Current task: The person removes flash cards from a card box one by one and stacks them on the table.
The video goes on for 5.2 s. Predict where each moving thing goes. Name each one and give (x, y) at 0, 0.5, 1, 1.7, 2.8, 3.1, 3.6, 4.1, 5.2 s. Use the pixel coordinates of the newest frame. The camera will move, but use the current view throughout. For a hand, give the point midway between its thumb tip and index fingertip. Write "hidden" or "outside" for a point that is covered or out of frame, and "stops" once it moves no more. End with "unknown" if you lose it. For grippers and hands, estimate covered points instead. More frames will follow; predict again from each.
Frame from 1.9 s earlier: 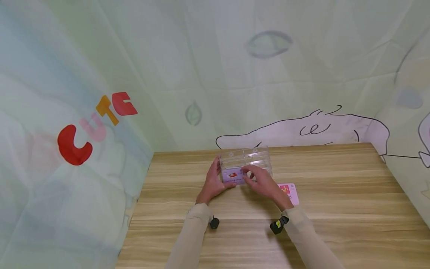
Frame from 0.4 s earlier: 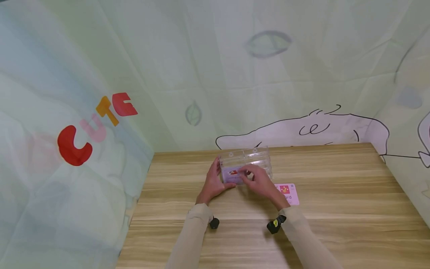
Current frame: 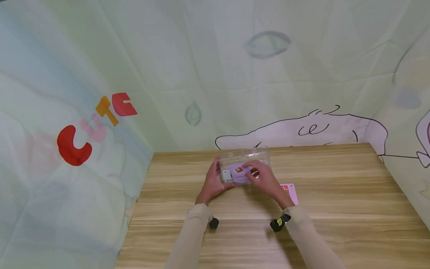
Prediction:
purple flash card with red shoe picture: (240, 173) (255, 172) (276, 180) (286, 192) stops
right hand: (236, 170) (250, 167) (271, 174) (280, 185) (279, 188) (279, 188) (279, 189) (269, 182) (233, 176)

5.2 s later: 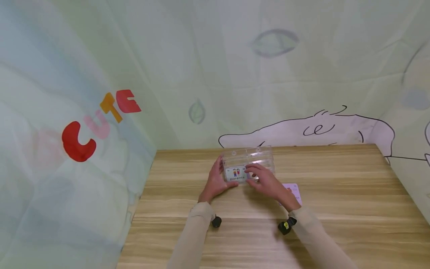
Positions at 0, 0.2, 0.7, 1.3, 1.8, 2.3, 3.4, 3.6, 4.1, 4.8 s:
pale green "parents" flash card: (236, 174) (236, 174) (235, 174) (235, 175) (235, 176) (239, 173) (282, 181) (289, 185) (291, 191) (290, 193)
right hand: (237, 175) (236, 175) (234, 173) (232, 175) (231, 177) (236, 172) (275, 175) (283, 179) (285, 185) (281, 187)

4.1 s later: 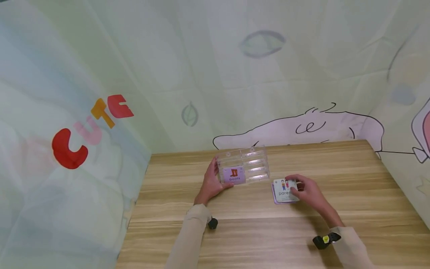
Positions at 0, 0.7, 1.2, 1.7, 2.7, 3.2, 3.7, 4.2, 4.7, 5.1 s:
right hand: (279, 183) (276, 186) (275, 186) (274, 186) (274, 186) (269, 179) (246, 177) (234, 173) stops

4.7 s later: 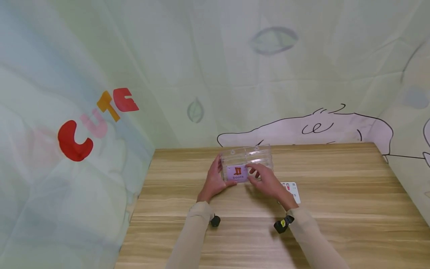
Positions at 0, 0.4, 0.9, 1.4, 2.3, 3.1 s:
purple "boots" flash card: (237, 173) (237, 174) (235, 175) (235, 175) (241, 171) (260, 169)
right hand: (238, 171) (237, 171) (236, 173) (233, 175) (237, 169) (256, 165)

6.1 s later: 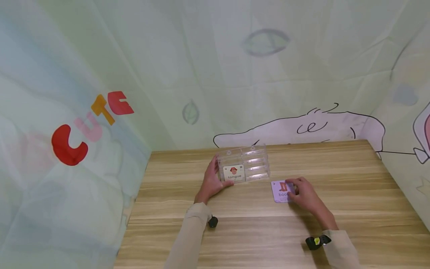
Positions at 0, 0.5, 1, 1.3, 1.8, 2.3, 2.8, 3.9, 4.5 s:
right hand: (277, 186) (277, 187) (278, 187) (272, 181) (249, 174) (236, 171) (234, 171) (234, 171) (231, 175)

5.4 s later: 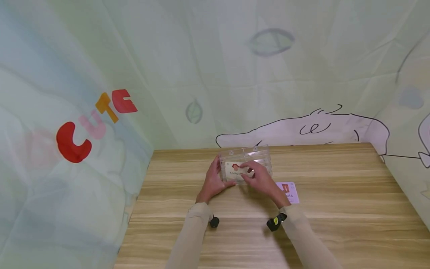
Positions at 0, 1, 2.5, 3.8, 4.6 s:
cream "tongue" flash card: (236, 170) (258, 166) (285, 191) stops
right hand: (232, 171) (253, 164) (281, 185) (280, 187) (280, 188)

